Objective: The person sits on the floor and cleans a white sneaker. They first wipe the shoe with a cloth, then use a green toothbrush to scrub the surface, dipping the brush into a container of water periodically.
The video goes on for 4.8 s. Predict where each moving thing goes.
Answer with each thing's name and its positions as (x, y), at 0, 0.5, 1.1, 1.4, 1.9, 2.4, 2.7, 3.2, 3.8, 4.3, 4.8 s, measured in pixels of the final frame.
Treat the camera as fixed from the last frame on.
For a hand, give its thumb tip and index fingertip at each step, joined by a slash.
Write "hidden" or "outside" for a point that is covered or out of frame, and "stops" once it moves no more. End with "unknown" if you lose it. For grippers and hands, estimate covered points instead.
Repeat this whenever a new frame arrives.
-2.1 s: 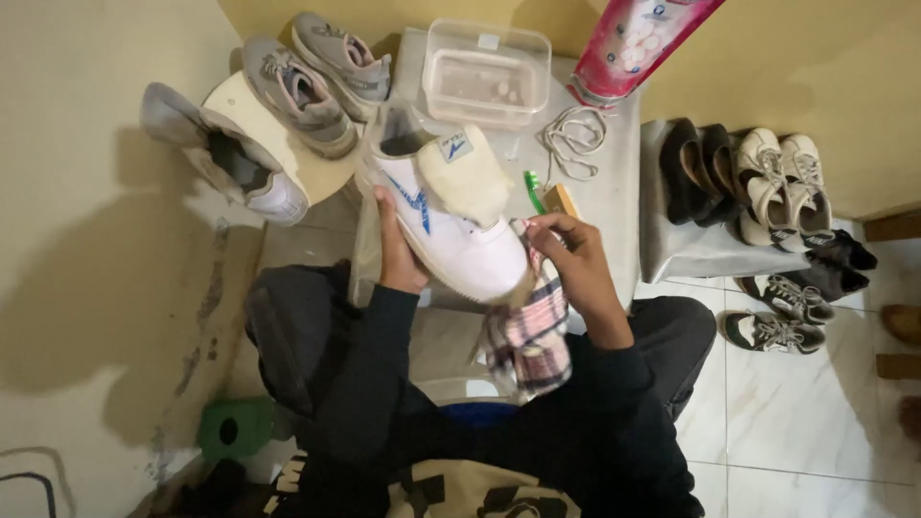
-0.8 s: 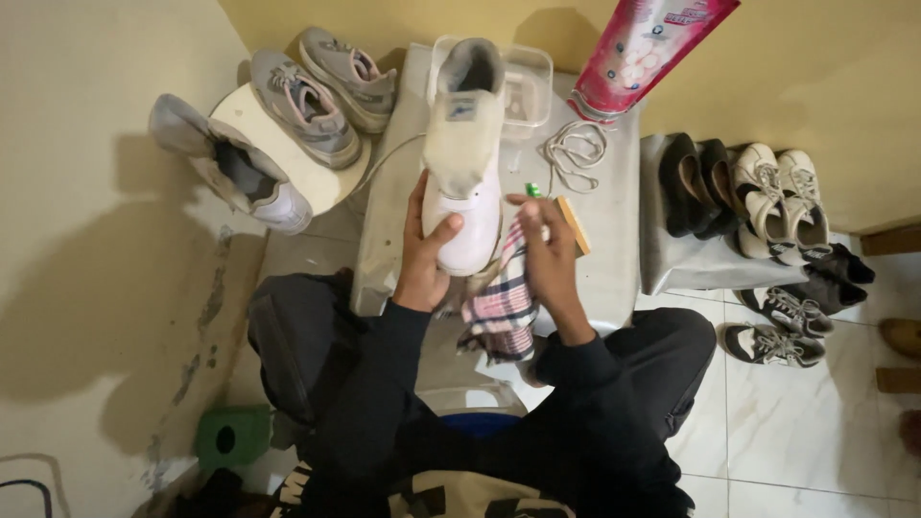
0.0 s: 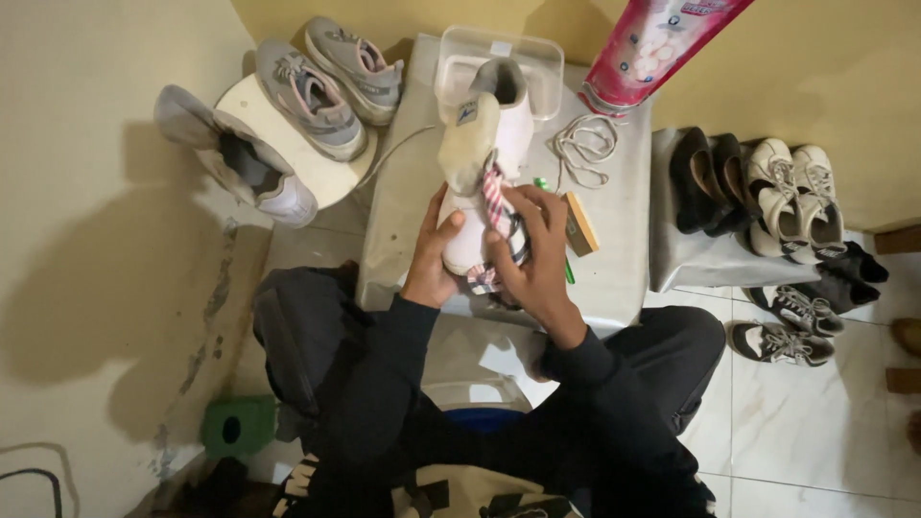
white sneaker with blue logo: (482, 165) (493, 177) (500, 173) (497, 180) (499, 174) (494, 172) (493, 171) (489, 165) (501, 179) (499, 187) (489, 185)
pink plaid cloth: (498, 237) (550, 170) (524, 238) (548, 195) (523, 266) (528, 233) (519, 254) (526, 210) (552, 205) (534, 223) (540, 215)
left hand: (465, 210)/(454, 175) (469, 228)/(468, 186) (467, 229)/(475, 189) (468, 231)/(478, 187) (458, 228)/(473, 192) (456, 223)/(475, 191) (457, 226)/(475, 197) (451, 204)/(475, 174) (474, 218)/(486, 182) (460, 223)/(480, 195) (447, 228)/(473, 204)
right hand: (493, 231)/(505, 188) (546, 150)/(563, 114) (520, 236)/(521, 202) (550, 174)/(557, 144) (526, 251)/(520, 223) (533, 211)/(536, 190) (521, 231)/(515, 213) (522, 176)/(525, 155) (561, 143)/(564, 136) (532, 201)/(534, 197) (528, 185)/(532, 175)

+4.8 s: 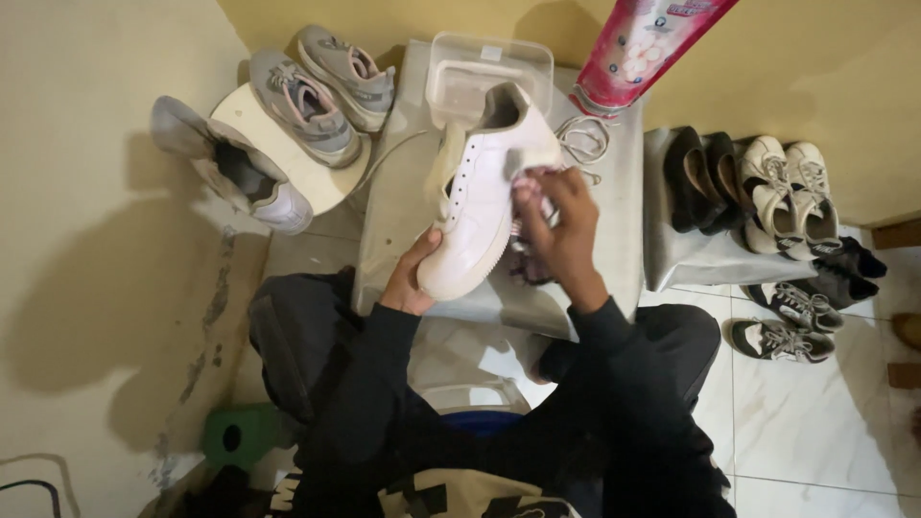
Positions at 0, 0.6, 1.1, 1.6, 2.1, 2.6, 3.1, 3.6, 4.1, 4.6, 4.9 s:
pink plaid cloth: (530, 216) (536, 218) (530, 221) (515, 249) (538, 234) (534, 235) (499, 258) (540, 205) (503, 265) (551, 252) (530, 177)
left hand: (440, 230)/(465, 206) (441, 232)/(467, 209) (437, 229)/(467, 214) (420, 228)/(452, 216) (432, 230)/(464, 219) (432, 232)/(466, 221) (436, 209)/(470, 199) (445, 219)/(476, 203) (442, 207)/(465, 191) (441, 206)/(465, 184) (450, 207)/(471, 183)
right hand: (517, 187)/(521, 177) (544, 177)/(543, 166) (534, 194)/(533, 188) (514, 238)/(506, 232) (543, 197)/(534, 190) (542, 207)/(536, 202) (497, 272)/(488, 259) (548, 154)/(556, 126) (501, 224)/(490, 234) (575, 226)/(609, 197) (541, 172)/(558, 133)

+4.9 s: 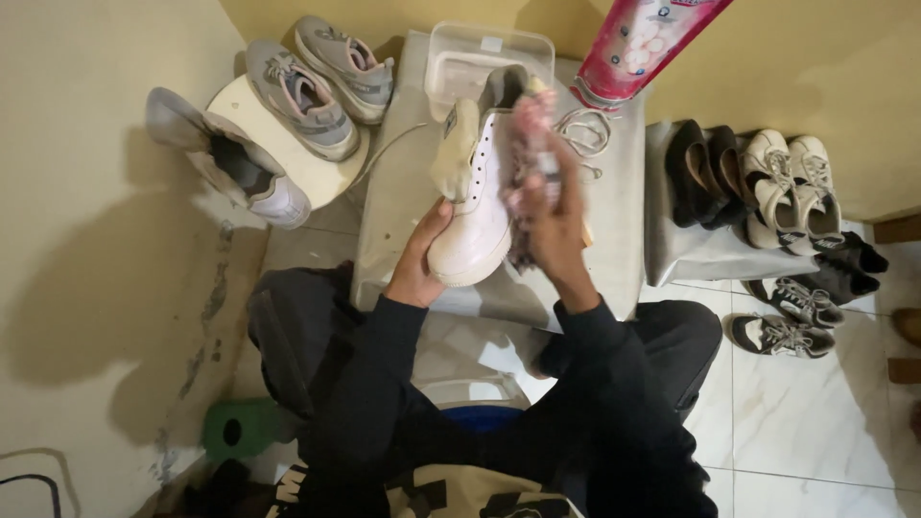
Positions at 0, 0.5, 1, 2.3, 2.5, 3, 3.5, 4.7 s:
white sneaker with blue logo: (475, 180) (462, 161) (472, 176) (445, 190) (440, 195) (434, 189) (439, 186) (432, 183)
pink plaid cloth: (531, 173) (479, 220) (514, 198) (490, 236) (482, 238) (479, 240) (509, 235) (485, 206)
left hand: (449, 203)/(471, 178) (433, 187)/(441, 174) (458, 210)/(445, 183) (450, 227)/(413, 199) (427, 221)/(406, 200) (418, 220)/(403, 202) (416, 217)/(402, 196) (406, 215)/(397, 190)
right hand: (542, 167)/(559, 128) (478, 262)/(461, 237) (512, 194)/(511, 153) (484, 220)/(480, 195) (474, 217)/(468, 195) (469, 240)/(471, 222) (514, 218)/(519, 210) (469, 227)/(463, 207)

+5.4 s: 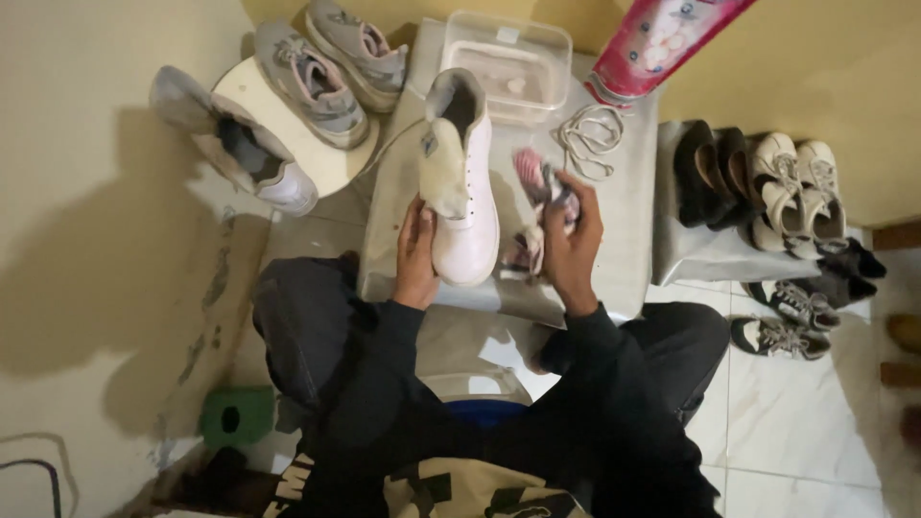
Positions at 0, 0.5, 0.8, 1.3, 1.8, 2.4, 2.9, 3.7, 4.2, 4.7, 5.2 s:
white sneaker with blue logo: (459, 177) (470, 177) (488, 187) (472, 181) (488, 182) (475, 175) (450, 175) (451, 174) (487, 193) (492, 205) (499, 224)
pink plaid cloth: (537, 213) (507, 232) (557, 181) (553, 236) (545, 268) (519, 285) (553, 203) (552, 221) (555, 243) (544, 256) (559, 175)
left hand: (428, 211)/(427, 186) (441, 199)/(454, 184) (454, 208)/(469, 190) (413, 221)/(429, 208) (396, 168)/(447, 193) (436, 174)/(474, 160) (442, 168)/(456, 160) (439, 166)/(454, 160) (440, 165)/(492, 159) (453, 166)/(520, 166) (461, 183)/(521, 197)
right hand: (558, 207)/(560, 173) (484, 248)/(495, 228) (562, 152)/(572, 134) (578, 172)/(580, 167) (588, 189)/(553, 183) (527, 256)/(561, 209) (539, 200)/(559, 191) (550, 181)/(568, 166) (573, 174)/(575, 179) (556, 201)/(546, 217) (560, 151)/(563, 149)

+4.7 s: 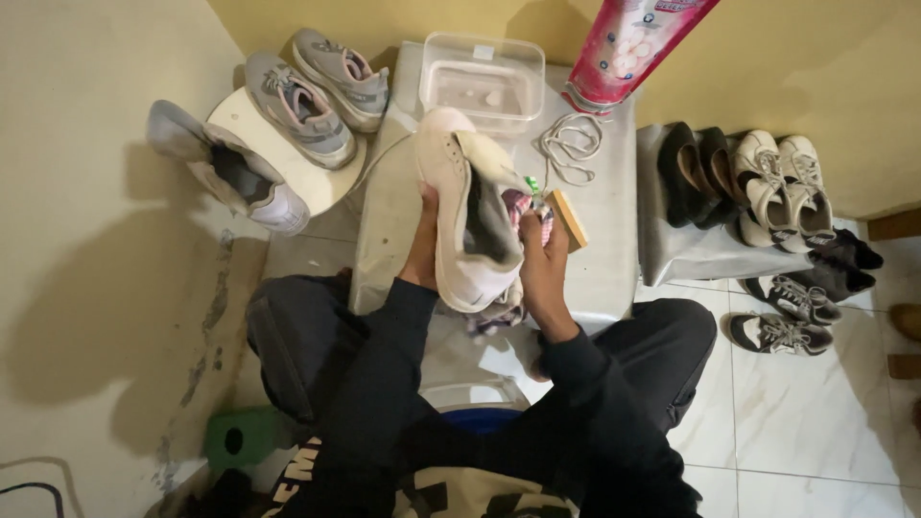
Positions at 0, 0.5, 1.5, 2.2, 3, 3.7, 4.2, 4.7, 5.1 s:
white sneaker with blue logo: (468, 213) (477, 232) (457, 219) (465, 214) (442, 212) (442, 211) (453, 202) stops
pink plaid cloth: (518, 259) (530, 181) (502, 211) (513, 183) (480, 243) (488, 237) (523, 217) (589, 217) (643, 250)
left hand: (426, 178)/(494, 174) (436, 194)/(498, 204) (409, 191)/(477, 193) (425, 189)/(476, 188) (416, 182)/(420, 192) (435, 199)/(416, 184) (517, 245)/(493, 205) (573, 283)/(566, 238) (630, 276)/(635, 266)
right hand: (527, 206)/(517, 222) (528, 158)/(531, 156) (508, 171)/(507, 177) (511, 177)/(530, 159) (476, 211)/(487, 197) (499, 220)/(501, 190) (531, 220)/(534, 200) (605, 228)/(620, 203) (653, 243)/(667, 232)

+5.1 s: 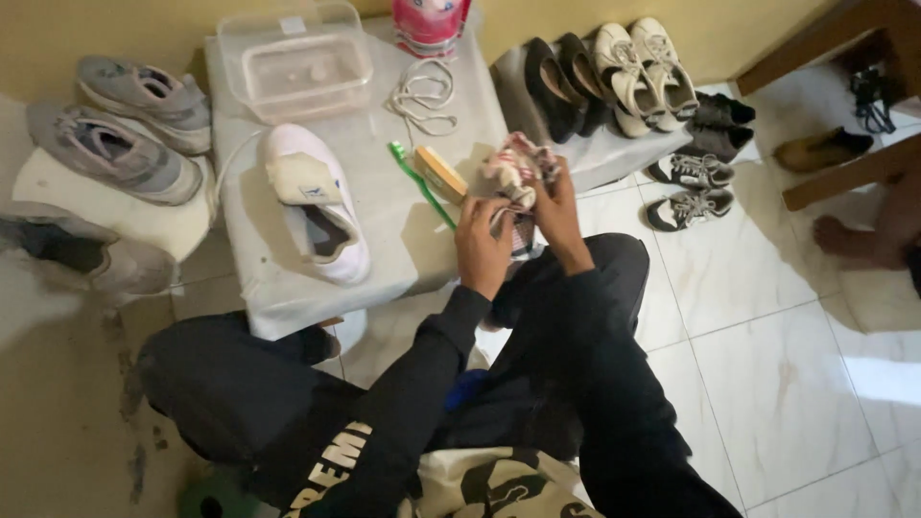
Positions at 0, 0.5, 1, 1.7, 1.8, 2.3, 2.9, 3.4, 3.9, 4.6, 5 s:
white sneaker with blue logo: (317, 203) (317, 203) (317, 203) (317, 203) (317, 203) (318, 203) (326, 204) (332, 210) (342, 217) (350, 197) (349, 195)
green toothbrush: (423, 187) (423, 187) (423, 187) (394, 175) (381, 157) (331, 72) (327, 76) (334, 78) (331, 76) (339, 70) (324, 68)
left hand: (511, 214)/(510, 203) (507, 222)/(499, 211) (407, 232)/(407, 223) (405, 241)/(405, 226) (384, 251)/(376, 244) (352, 243)/(332, 257) (297, 217)/(278, 239) (277, 216)/(265, 233) (303, 227)/(284, 250) (331, 231)/(304, 253) (327, 218)/(305, 228)
right hand: (526, 175)/(535, 159) (519, 179)/(543, 159) (426, 217)/(442, 198) (434, 194)/(440, 192) (425, 176)/(435, 178) (365, 81)/(385, 84) (355, 79)/(376, 80) (370, 79)/(395, 97) (373, 81)/(390, 114) (379, 76)/(393, 116) (373, 78)/(378, 117)

